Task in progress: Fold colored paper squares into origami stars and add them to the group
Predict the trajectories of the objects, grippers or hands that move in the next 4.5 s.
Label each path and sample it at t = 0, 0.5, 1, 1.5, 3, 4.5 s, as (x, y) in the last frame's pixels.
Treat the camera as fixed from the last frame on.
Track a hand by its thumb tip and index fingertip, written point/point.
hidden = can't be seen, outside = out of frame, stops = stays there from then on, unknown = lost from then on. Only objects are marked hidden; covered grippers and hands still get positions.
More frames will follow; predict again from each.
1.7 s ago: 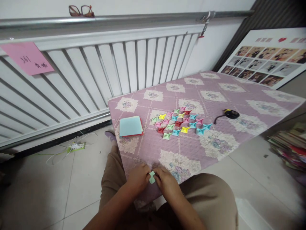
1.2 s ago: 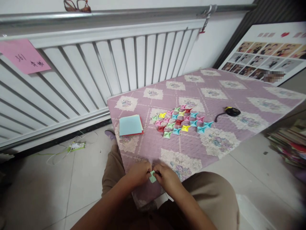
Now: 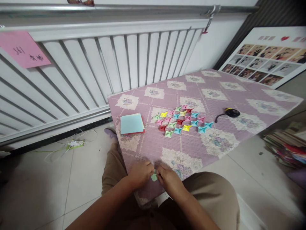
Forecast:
left hand: (152, 172)/(151, 174) (151, 174)/(149, 175) (149, 177)/(148, 179) (150, 179)/(155, 176) (150, 181)/(155, 176) (151, 187)/(153, 178)
right hand: (158, 173)/(158, 177) (158, 176)/(157, 180) (158, 178)/(156, 178) (161, 180)/(155, 176) (161, 182)/(156, 176) (156, 185)/(153, 177)

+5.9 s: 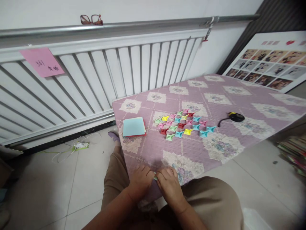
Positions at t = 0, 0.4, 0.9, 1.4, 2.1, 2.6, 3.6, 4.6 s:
left hand: (151, 176)/(151, 179) (151, 182)/(150, 185) (151, 182)/(151, 185) (150, 180)/(149, 184) (149, 178)/(149, 182) (150, 177)/(149, 180) (151, 179)/(149, 178) (149, 180)/(148, 177)
right hand: (158, 176)/(156, 178) (158, 182)/(156, 183) (157, 182)/(155, 184) (158, 182)/(157, 183) (158, 179)/(159, 182) (158, 177)/(159, 182) (156, 178)/(159, 178) (160, 181)/(161, 179)

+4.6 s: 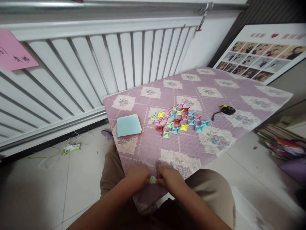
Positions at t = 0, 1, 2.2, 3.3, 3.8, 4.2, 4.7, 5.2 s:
light green origami star: (153, 180) (154, 186) (158, 184) (159, 185) (159, 180) (159, 181) (157, 179) (155, 181)
right hand: (159, 180)/(160, 178) (157, 183)/(158, 184) (168, 181)/(169, 187) (166, 181)/(166, 186) (167, 178)/(168, 181) (164, 180)/(162, 184) (162, 176)/(162, 181) (162, 179)/(158, 181)

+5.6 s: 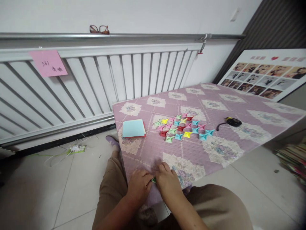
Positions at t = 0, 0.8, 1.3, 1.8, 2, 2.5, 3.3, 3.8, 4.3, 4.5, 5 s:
light green origami star: (154, 180) (158, 179) (162, 177) (189, 159) (196, 149) (198, 142) stops
left hand: (150, 180)/(154, 178) (152, 182)/(155, 180) (156, 178)/(158, 179) (183, 160)/(184, 161) (191, 151)/(192, 152) (195, 145)/(195, 145) (190, 164)/(194, 162) (148, 144)/(150, 142) (140, 136)/(139, 131) stops
right hand: (160, 176)/(156, 178) (169, 180)/(165, 179) (180, 174)/(177, 175) (208, 154)/(204, 154) (215, 151)/(210, 151) (214, 151)/(209, 152) (210, 148)/(205, 149) (202, 148)/(200, 150) (200, 149)/(196, 150) stops

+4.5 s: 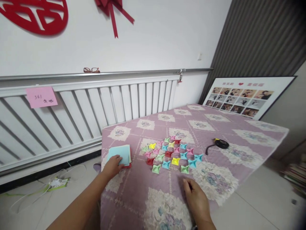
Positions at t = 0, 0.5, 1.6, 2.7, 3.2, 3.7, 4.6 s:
left hand: (123, 164)/(123, 159) (123, 166)/(124, 158) (123, 162)/(123, 160) (122, 162)/(122, 161) (121, 159)/(121, 161) stops
right hand: (184, 180)/(183, 181) (183, 180)/(183, 181) (183, 180)/(182, 180) (182, 180)/(182, 180) (174, 180)/(173, 180) (133, 165)/(132, 162) (131, 157)/(130, 159)

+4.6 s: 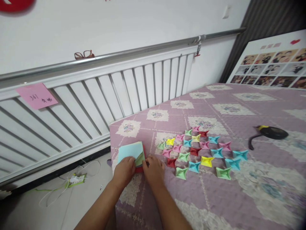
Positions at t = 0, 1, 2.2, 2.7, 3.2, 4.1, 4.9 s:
light green paper square: (140, 160) (151, 155) (135, 158) (133, 159) (135, 159) (135, 157) (132, 158)
pink paper square: hidden hidden (151, 155) (148, 154) (149, 153) (151, 151) (157, 147)
right hand: (146, 160)/(144, 163) (168, 152)/(165, 155) (148, 161)/(147, 162) (150, 160)/(151, 167) (150, 159)/(149, 166) (151, 159)/(151, 167) (167, 154)/(164, 152)

